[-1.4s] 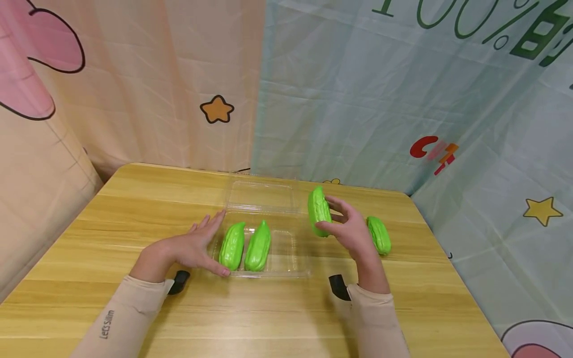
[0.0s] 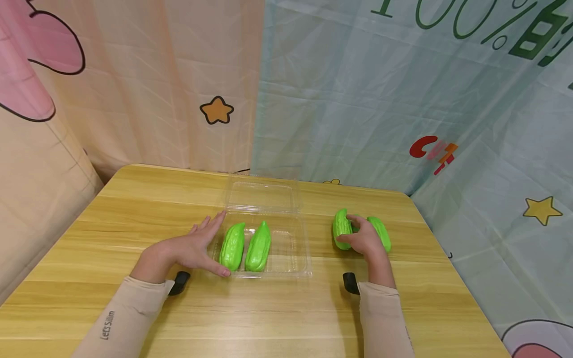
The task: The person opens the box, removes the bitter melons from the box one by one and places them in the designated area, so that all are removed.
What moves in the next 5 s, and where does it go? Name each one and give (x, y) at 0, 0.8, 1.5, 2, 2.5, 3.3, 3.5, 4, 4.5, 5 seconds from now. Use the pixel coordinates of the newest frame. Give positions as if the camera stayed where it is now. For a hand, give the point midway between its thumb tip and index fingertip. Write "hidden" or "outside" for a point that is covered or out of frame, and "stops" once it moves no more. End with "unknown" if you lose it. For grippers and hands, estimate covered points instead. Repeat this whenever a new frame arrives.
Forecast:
right hand: (342, 227) (341, 230) (339, 205) (321, 206) (298, 214) (267, 233) (263, 239) (256, 244) (250, 247) (245, 248)

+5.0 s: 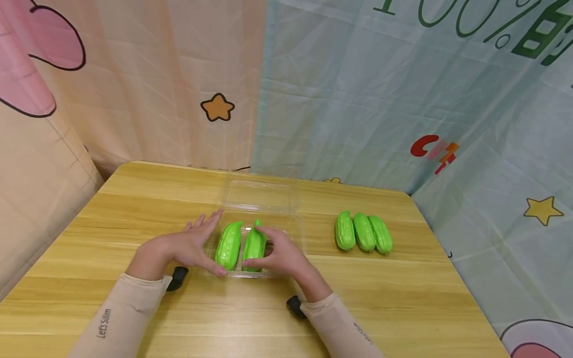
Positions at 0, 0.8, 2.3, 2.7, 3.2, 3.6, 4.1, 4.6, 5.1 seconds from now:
green bitter melon: (254, 248) (254, 246) (294, 222) (315, 221) (323, 229) stops
right hand: (245, 246) (246, 245) (290, 221) (312, 219) (320, 224) (323, 227) (322, 228) (325, 229) (323, 218)

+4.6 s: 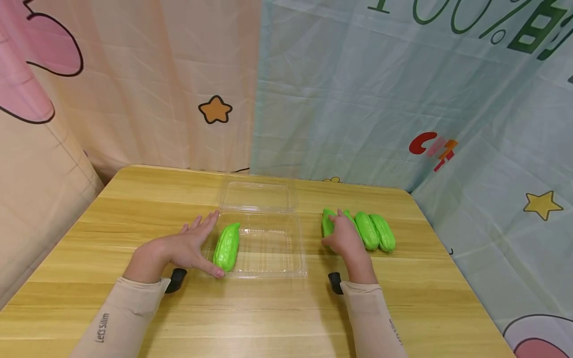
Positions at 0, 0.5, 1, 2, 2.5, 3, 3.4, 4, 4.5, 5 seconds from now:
green bitter melon: (329, 228) (324, 228) (306, 228) (323, 228) stops
right hand: (325, 228) (322, 217) (309, 214) (319, 227) (312, 210) (302, 208) (290, 212) (271, 223) (257, 234) (242, 244)

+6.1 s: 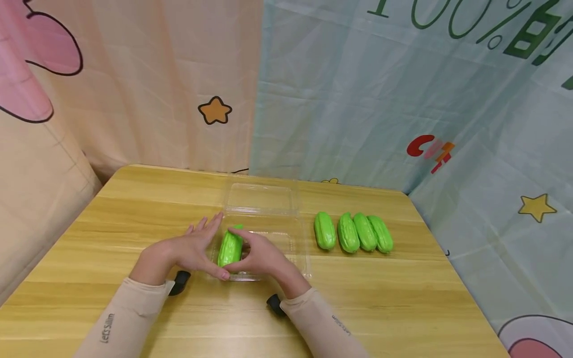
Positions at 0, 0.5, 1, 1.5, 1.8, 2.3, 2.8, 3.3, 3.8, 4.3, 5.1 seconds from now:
green bitter melon: (231, 249) (231, 246) (240, 239) (260, 236) (269, 235) (286, 239) (304, 243) (328, 241) (355, 247) (378, 257) (393, 275)
right hand: (223, 250) (222, 248) (232, 241) (254, 236) (263, 234) (280, 237) (300, 243) (325, 241) (354, 245) (378, 255) (389, 273)

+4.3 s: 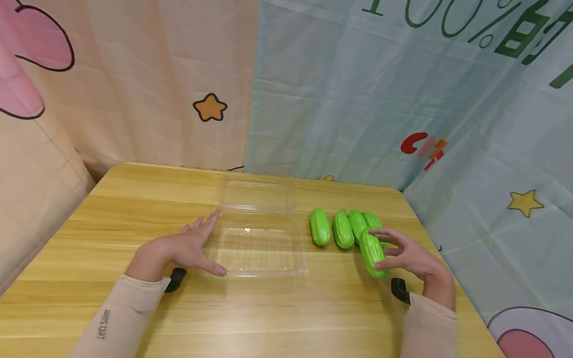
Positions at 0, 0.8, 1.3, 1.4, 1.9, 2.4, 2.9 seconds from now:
green bitter melon: (372, 253) (387, 270) stops
right hand: (373, 250) (383, 269) (384, 264) (385, 257) (401, 207) (395, 201) unknown

